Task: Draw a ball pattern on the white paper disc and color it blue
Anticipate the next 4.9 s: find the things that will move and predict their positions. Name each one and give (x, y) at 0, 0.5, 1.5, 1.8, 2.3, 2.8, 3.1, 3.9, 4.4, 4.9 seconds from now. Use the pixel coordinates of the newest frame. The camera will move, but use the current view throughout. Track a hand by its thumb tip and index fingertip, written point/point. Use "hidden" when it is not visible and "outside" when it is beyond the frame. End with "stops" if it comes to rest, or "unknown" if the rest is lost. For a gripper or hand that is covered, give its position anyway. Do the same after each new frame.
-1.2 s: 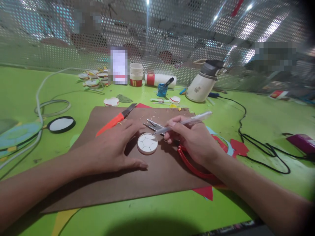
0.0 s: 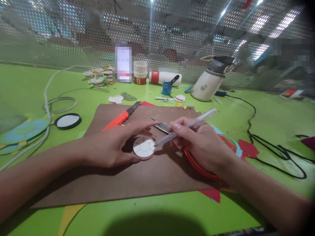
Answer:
translucent white pen: (185, 128) (183, 129) (175, 134) (174, 134) (175, 133) (175, 134) stops
left hand: (144, 156)/(157, 123) (139, 158)/(156, 124) (143, 161)/(156, 126) (144, 161)/(158, 129) (145, 161)/(157, 128) (146, 162)/(158, 130) stops
right hand: (161, 123)/(171, 135) (159, 131)/(167, 139) (152, 139)/(161, 142) (153, 139)/(161, 142) (153, 138)/(163, 141) (153, 139)/(162, 141) (152, 139)/(162, 141) (152, 140)/(163, 145) (151, 137)/(162, 142) (150, 140)/(164, 146)

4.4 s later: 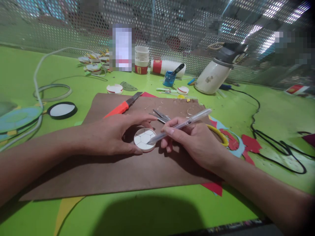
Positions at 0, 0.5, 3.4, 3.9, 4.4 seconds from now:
left hand: (148, 155)/(162, 125) (147, 156)/(161, 123) (149, 145)/(161, 132) (150, 148)/(160, 136) unknown
right hand: (154, 130)/(165, 135) (153, 133)/(167, 139) (157, 135)/(167, 139) (151, 140)/(166, 142) (152, 138)/(166, 139)

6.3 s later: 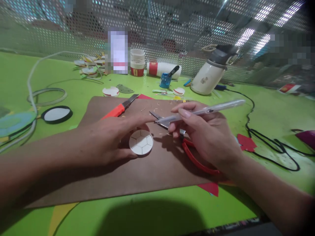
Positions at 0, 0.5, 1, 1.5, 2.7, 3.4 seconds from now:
translucent white pen: (199, 112) (192, 121) (178, 119) hidden (229, 80) (243, 78)
left hand: (141, 150)/(157, 121) (135, 153)/(151, 118) (142, 159)/(146, 131) (143, 153)/(144, 134) (124, 101)/(125, 101) (117, 118)/(107, 119)
right hand: (174, 107)/(174, 114) (171, 116)/(166, 114) (177, 119)/(162, 105) unknown

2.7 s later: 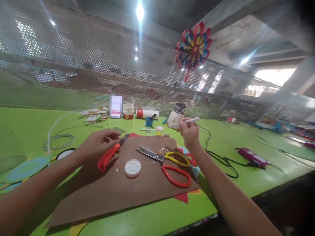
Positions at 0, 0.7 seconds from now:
left hand: (121, 140)/(120, 140) (111, 154)/(104, 156)
right hand: (171, 120)/(173, 116) (183, 115)/(178, 121)

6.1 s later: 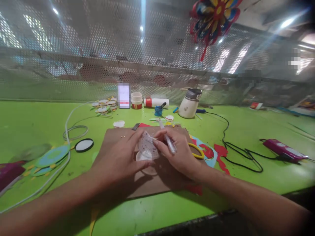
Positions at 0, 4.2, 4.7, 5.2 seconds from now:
translucent white pen: (168, 140) (154, 155) stops
clear plastic protractor ruler: (147, 148) (141, 165) stops
left hand: (148, 159)/(145, 132) (127, 163)/(138, 151) unknown
right hand: (153, 142)/(154, 141) (141, 175)/(140, 159) (141, 172)/(138, 159) (141, 172)/(137, 158)

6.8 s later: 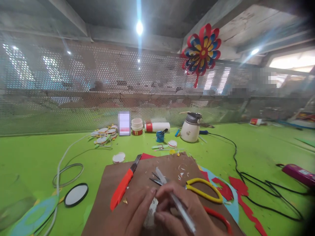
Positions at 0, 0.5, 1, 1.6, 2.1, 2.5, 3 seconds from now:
translucent white pen: (175, 199) (175, 196) (173, 195) (171, 191) (187, 164) (189, 174) (184, 184)
clear plastic protractor ruler: (151, 218) (156, 235) (155, 233) (151, 230) (144, 219) (145, 223) (145, 223)
right hand: (154, 224)/(156, 206) (154, 215)/(160, 206) (149, 219)/(159, 204) (142, 210)/(155, 193) (176, 154)/(169, 154) (163, 169)/(176, 178) (160, 180)/(159, 181)

